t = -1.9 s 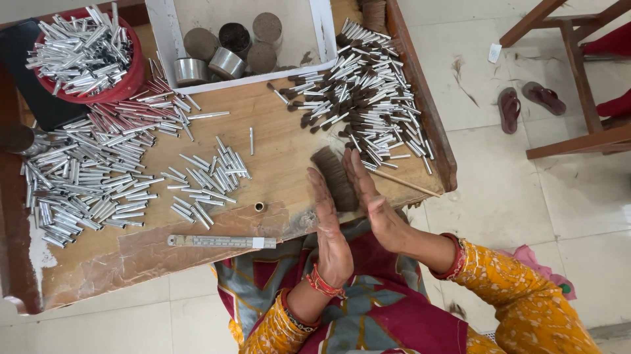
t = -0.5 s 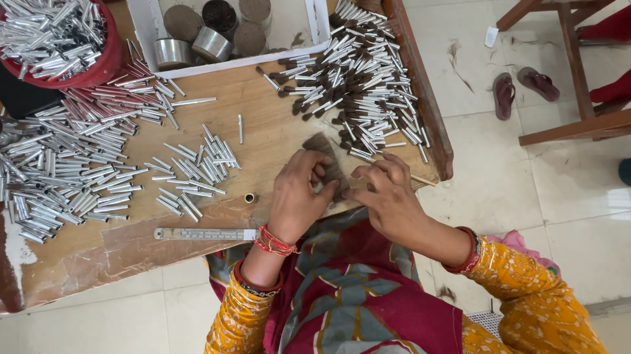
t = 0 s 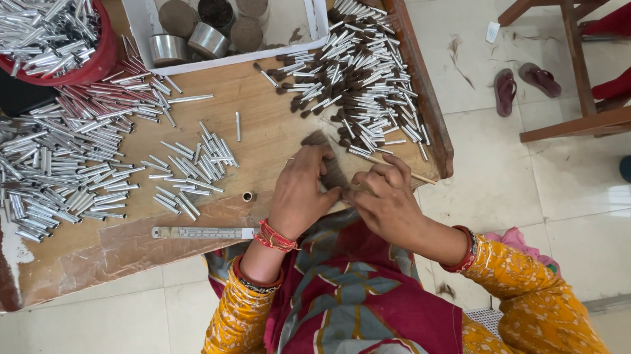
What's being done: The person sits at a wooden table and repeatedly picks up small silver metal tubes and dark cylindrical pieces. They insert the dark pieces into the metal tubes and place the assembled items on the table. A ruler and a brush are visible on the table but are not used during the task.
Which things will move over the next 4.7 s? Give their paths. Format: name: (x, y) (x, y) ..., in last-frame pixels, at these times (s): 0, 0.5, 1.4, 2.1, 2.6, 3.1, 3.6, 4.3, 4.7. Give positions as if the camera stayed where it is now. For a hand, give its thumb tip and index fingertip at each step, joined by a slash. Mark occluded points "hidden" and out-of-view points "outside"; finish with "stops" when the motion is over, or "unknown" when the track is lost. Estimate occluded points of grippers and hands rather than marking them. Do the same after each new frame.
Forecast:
small brass cup mould: (247, 197) (247, 197) (247, 197) (247, 197) (255, 196) (325, 218) (327, 221) (334, 223) (336, 203)
small tuft of brown bristles: hidden hidden (343, 218) (339, 231) (346, 222) (337, 215) (336, 221) hidden hidden
left hand: (337, 190)/(329, 158) (334, 183)/(325, 152) (335, 226)/(334, 217) (338, 235)/(342, 232) (262, 202)/(247, 189) (317, 226)/(314, 215) (320, 227)/(318, 215) (328, 232)/(313, 209) (277, 177)/(271, 167)
right hand: (355, 204)/(348, 196) (356, 209)/(351, 203) (360, 230)/(350, 217) (355, 236)/(344, 230) (351, 221)/(344, 215) (345, 218)/(338, 210) (340, 226)/(333, 209) (343, 233)/(336, 203) (341, 210)/(337, 198)

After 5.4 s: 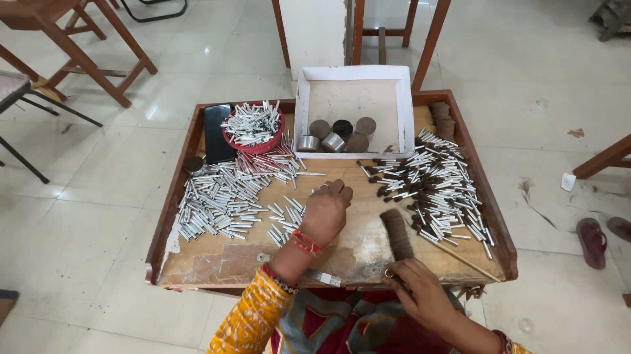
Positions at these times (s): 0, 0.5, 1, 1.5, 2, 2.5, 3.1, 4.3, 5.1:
small tuft of brown bristles: hidden hidden hidden hidden hidden hidden hidden (397, 303) (384, 315)
left hand: (344, 205)/(345, 201) (322, 244)/(318, 243) (320, 253)/(318, 245) (392, 289)/(378, 274) (398, 286)/(385, 271) (395, 283)/(384, 270) (385, 285)/(384, 272) (384, 308)/(387, 310) (383, 317)/(387, 316)
right hand: (393, 282)/(391, 266) (387, 281)/(388, 268) (390, 283)/(391, 269) (397, 285)/(392, 266) (402, 287)/(396, 269) (400, 290)/(394, 271) (394, 286)/(389, 269) (413, 303)/(406, 298) (397, 324)/(388, 310)

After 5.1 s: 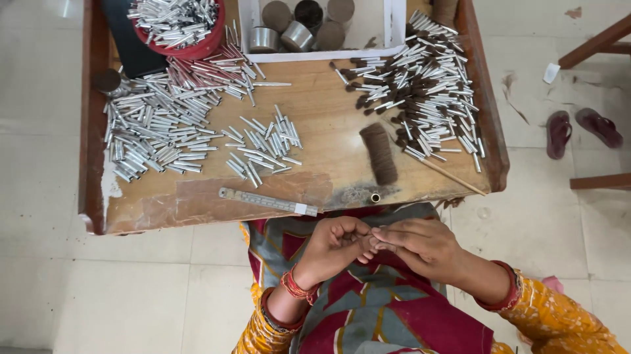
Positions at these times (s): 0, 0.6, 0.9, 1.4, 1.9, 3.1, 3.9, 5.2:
thin wooden-handled brush: (447, 174) (447, 174) (447, 174) (447, 174) (447, 174) (447, 174) (447, 174) (406, 221)
silver metal tube: hidden hidden (365, 230) (376, 235) (373, 227) (377, 230) (378, 226) (359, 203)
left hand: (371, 238)/(374, 237) (295, 183)/(290, 175) (360, 225)/(360, 217) (368, 227)/(367, 226) (364, 223)/(361, 222) (369, 229)/(366, 224) (369, 229)/(365, 224) (362, 210)/(355, 203)
right hand: (386, 245)/(378, 233) (391, 235)/(383, 226) (392, 239)/(387, 229) (392, 239)/(390, 229) (390, 235)/(384, 222) (393, 241)/(386, 221) (387, 242)/(386, 216) (419, 232)/(400, 217)

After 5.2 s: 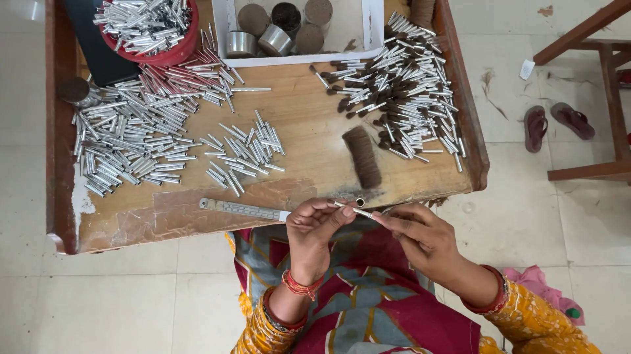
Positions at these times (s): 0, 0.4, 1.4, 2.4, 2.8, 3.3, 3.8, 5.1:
thin wooden-handled brush: (386, 220) (416, 170) stops
silver metal tube: (339, 205) (349, 205) (365, 210) (311, 217) (308, 216) (308, 226) (339, 220) hidden
small tuft of brown bristles: hidden hidden hidden (301, 216) (297, 215) (298, 222) (332, 217) hidden
left hand: (342, 212)/(335, 205) (350, 214)/(346, 204) (365, 224)/(359, 213) (274, 228)/(273, 210) (276, 226)/(273, 209) (295, 234)/(278, 221) (333, 228)/(331, 215) (374, 182)/(372, 122)
right hand: (400, 230)/(380, 216) (413, 179)/(407, 167) (370, 215)/(371, 207) (324, 225)/(312, 216) (319, 224)/(307, 215) (317, 233)/(314, 220) (349, 229)/(350, 215) (389, 198)/(384, 188)

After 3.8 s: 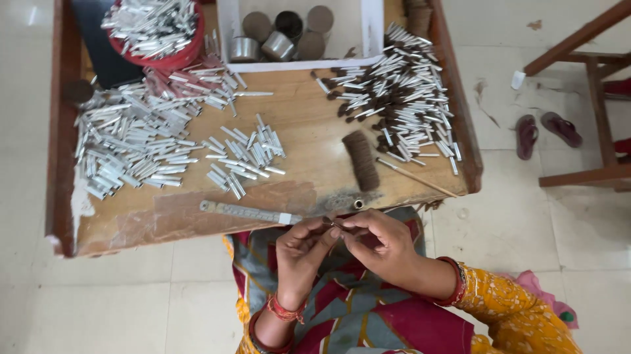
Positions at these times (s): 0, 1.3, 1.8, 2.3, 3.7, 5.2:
small tuft of brown bristles: hidden hidden hidden (375, 197) (383, 222) hidden
left hand: (332, 234)/(329, 221) (372, 188)/(369, 129) (370, 185)/(365, 128) (337, 187)/(322, 157) (356, 225)/(357, 224) (357, 220)/(346, 196)
right hand: (347, 234)/(349, 221) (386, 204)/(382, 194) (387, 205)/(385, 201) (388, 210)/(377, 195) (392, 226)/(387, 218) (370, 229)/(369, 195)

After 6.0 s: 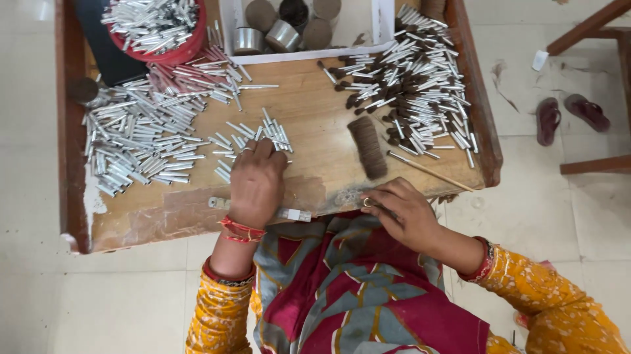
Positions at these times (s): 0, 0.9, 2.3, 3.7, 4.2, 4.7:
small tuft of brown bristles: hidden hidden hidden (368, 223) (374, 234) (362, 236)
left hand: (282, 166)/(281, 167) (363, 217)/(354, 203) (360, 208)/(356, 194) (365, 230)/(369, 230) (367, 235)/(366, 234) (359, 237)/(363, 234)
right hand: (374, 210)/(366, 195) (373, 207)/(366, 192) (368, 212)/(362, 187) (387, 229)/(379, 220) (382, 243)/(372, 220) (377, 242)/(369, 230)

